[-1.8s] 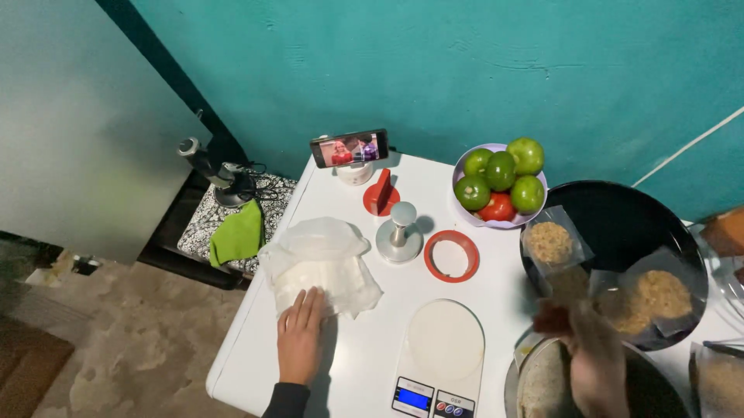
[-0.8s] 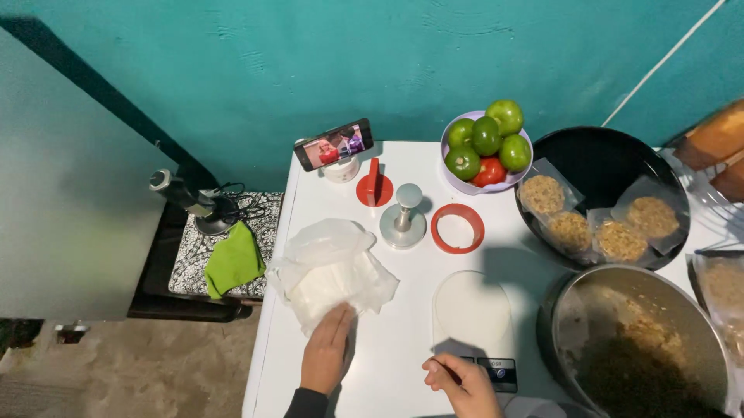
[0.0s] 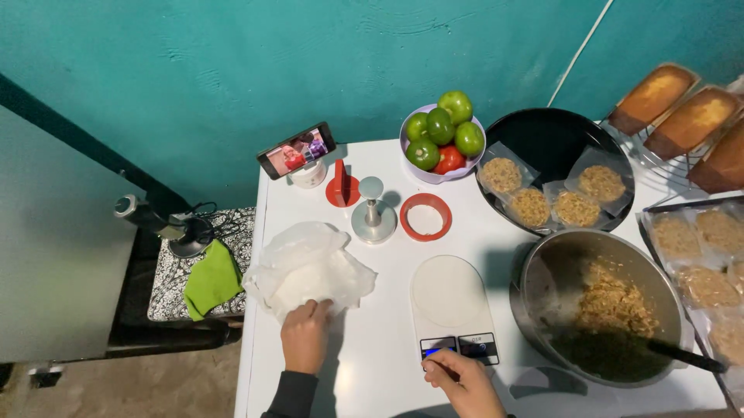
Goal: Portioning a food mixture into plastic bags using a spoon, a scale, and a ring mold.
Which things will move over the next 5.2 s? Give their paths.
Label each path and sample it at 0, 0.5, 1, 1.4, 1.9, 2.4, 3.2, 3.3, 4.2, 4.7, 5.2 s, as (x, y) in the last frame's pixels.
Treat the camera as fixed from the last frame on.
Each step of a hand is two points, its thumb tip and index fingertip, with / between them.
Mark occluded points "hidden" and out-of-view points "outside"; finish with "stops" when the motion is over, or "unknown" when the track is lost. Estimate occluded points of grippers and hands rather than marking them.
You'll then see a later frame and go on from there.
red ring mold: (425, 217) (425, 217) (425, 217) (425, 217) (425, 217) (425, 217) (425, 217) (425, 217) (425, 217) (449, 241) (453, 288)
clear plastic sheet: hidden (449, 359) (454, 331) (459, 302) (455, 299) (446, 306) (443, 309) (447, 301) (452, 294) stops
clear plastic sheet: hidden (403, 381) (377, 328) (328, 293) (320, 289) hidden hidden hidden hidden hidden hidden
left hand: (325, 317)/(327, 310) (427, 359)/(424, 355) (352, 305)/(344, 308) (297, 286)/(282, 271) (424, 324)/(425, 301) (413, 322)/(411, 310) (407, 301)/(409, 302) (413, 297)/(412, 297) (411, 297)/(399, 291) (385, 314)/(386, 312) (398, 316)/(402, 315)
right hand: (429, 366)/(428, 369) (439, 378)/(455, 326) (480, 331)/(474, 329) (471, 316)/(464, 312) (466, 323)/(459, 325) (480, 322)/(477, 315) (483, 305)/(480, 311) (484, 302)/(486, 301) (457, 242)/(470, 240) (471, 244)/(469, 247) (479, 300)/(487, 292)

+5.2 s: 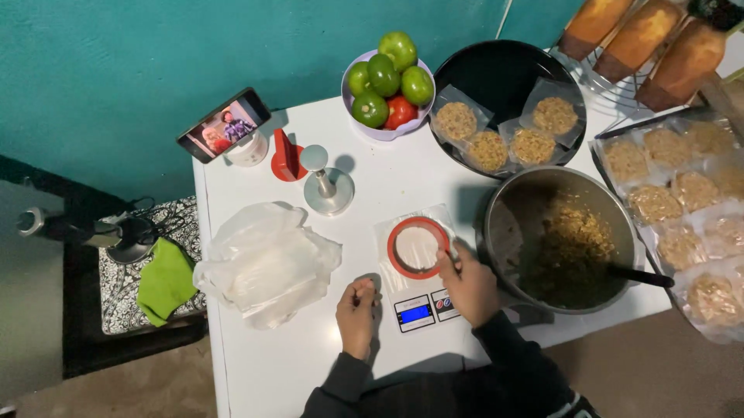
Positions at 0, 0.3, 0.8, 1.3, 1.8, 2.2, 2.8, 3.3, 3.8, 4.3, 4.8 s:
black-handled metal spoon: (629, 274) (622, 273) (613, 271) (598, 275) (591, 289) (582, 270) (589, 243) (497, 245) (463, 259) (535, 230) (555, 230)
left hand: (369, 286)/(373, 284) (351, 292)/(355, 288) (414, 313)/(418, 309) (530, 342)/(512, 301) (531, 345)/(511, 299) (526, 339)/(513, 298) (414, 318)/(413, 302) (453, 284)/(390, 239) (453, 272)/(389, 231) (453, 276)/(392, 234) (480, 308)/(445, 275)
right hand: (444, 255)/(451, 245) (589, 248)/(597, 240) (622, 274)/(631, 264) (628, 280)/(604, 268) (615, 290)/(601, 283) (612, 272)/(600, 267) (619, 242)/(605, 242) (520, 251)/(516, 241) (474, 274)/(468, 256) (573, 245)/(564, 245) (587, 241)/(570, 228)

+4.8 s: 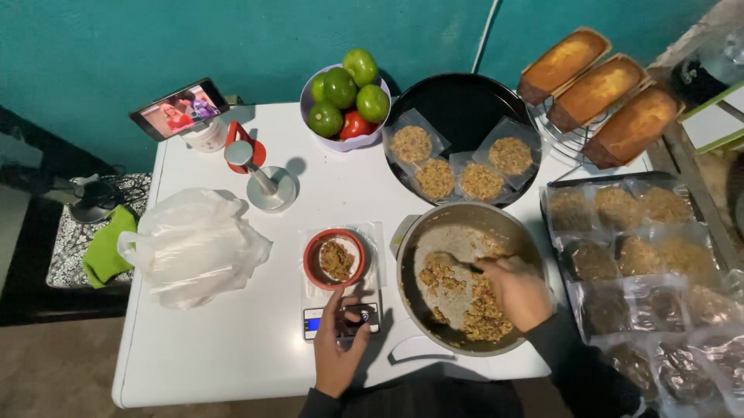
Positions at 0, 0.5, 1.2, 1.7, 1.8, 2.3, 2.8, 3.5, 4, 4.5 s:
black-handled metal spoon: (467, 266) (479, 300) (503, 324) (502, 313) (501, 313) (509, 283) (429, 266) (363, 280) (350, 288) (454, 276)
left hand: (367, 327)/(341, 288) (397, 339)/(381, 302) (391, 334)/(380, 300) (386, 337)/(377, 305) (382, 338)/(372, 307) (311, 346)/(299, 326) (265, 332)/(253, 310) (252, 307)/(252, 287) (259, 312)/(261, 289) (260, 320)/(260, 299)
right hand: (495, 283)/(482, 267) (504, 290)/(484, 281) (522, 320)/(509, 309) (524, 314)/(504, 304) (520, 312)/(506, 303) (531, 283)/(524, 280) (443, 277)/(441, 262) (381, 308)/(377, 288) (370, 316)/(363, 293) (469, 297)/(464, 288)

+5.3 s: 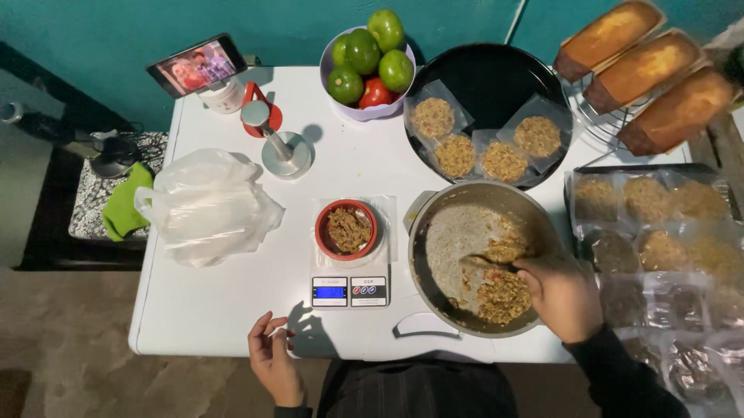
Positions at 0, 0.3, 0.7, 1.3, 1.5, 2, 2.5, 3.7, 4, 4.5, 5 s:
black-handled metal spoon: (502, 266) (470, 245) (370, 256) (358, 254) (371, 249) (373, 256) (370, 257) (367, 214) (374, 213) (364, 251) (366, 239)
left hand: (280, 332)/(269, 315) (291, 330)/(276, 313) (352, 280)/(299, 223) (357, 261)/(322, 198) stops
right hand: (528, 271)/(524, 263) (484, 268)/(485, 248) (381, 278)/(380, 258) (378, 276)/(377, 257) (384, 284)/(375, 255) (368, 287)/(381, 259) (358, 287)/(372, 264) (381, 205)/(375, 208) (397, 224)/(384, 212) (369, 283)/(377, 262) (382, 270)/(386, 253)

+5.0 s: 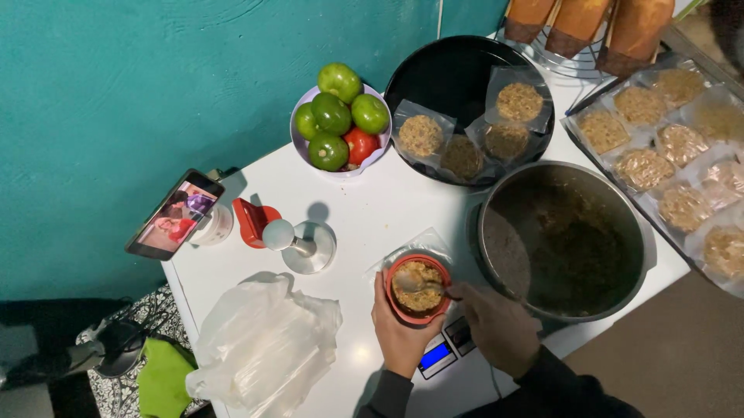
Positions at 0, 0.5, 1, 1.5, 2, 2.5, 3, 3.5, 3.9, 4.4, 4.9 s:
black-handled metal spoon: (437, 287) (444, 292) (444, 299) (438, 312) (450, 286) (450, 287) (450, 287) (440, 286) (447, 296) (452, 280) (443, 266)
right hand: (474, 308)/(464, 288) (477, 307)/(458, 291) (475, 333)/(465, 306) (465, 334)/(455, 304) (475, 272)/(461, 274) (397, 262)/(406, 262) (486, 315)/(466, 287) (462, 328)/(452, 291) (480, 331)/(462, 296) (500, 287)/(459, 275) (466, 265)/(442, 272)

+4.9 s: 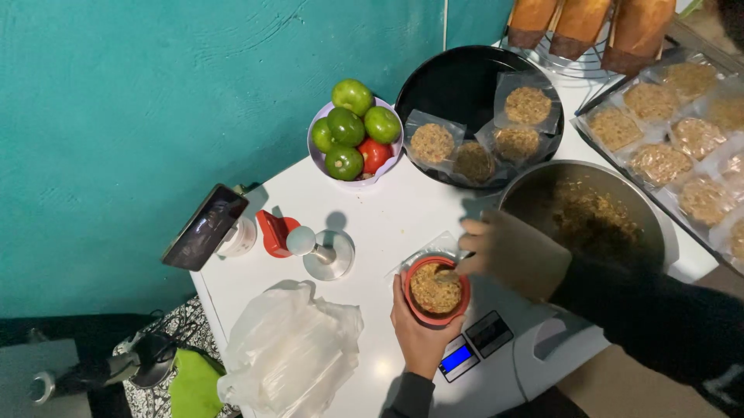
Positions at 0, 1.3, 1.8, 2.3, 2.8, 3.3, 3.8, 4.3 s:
red ring mold: (436, 290) (421, 285) (428, 291) (426, 291) (418, 285) (379, 235) (363, 238) (359, 244)
black-handled metal spoon: (456, 267) hidden (646, 279) (646, 279) (646, 279) hidden hidden hidden
clear plastic sheet: hidden hidden hidden hidden hidden hidden (283, 372) (369, 367)
left hand: (462, 316)/(395, 275) (389, 350)/(351, 340) (408, 323)/(374, 307) (410, 325)/(370, 309) (406, 328)/(364, 311) (392, 348)/(354, 332) (323, 386)/(303, 372) (352, 384)/(355, 382)

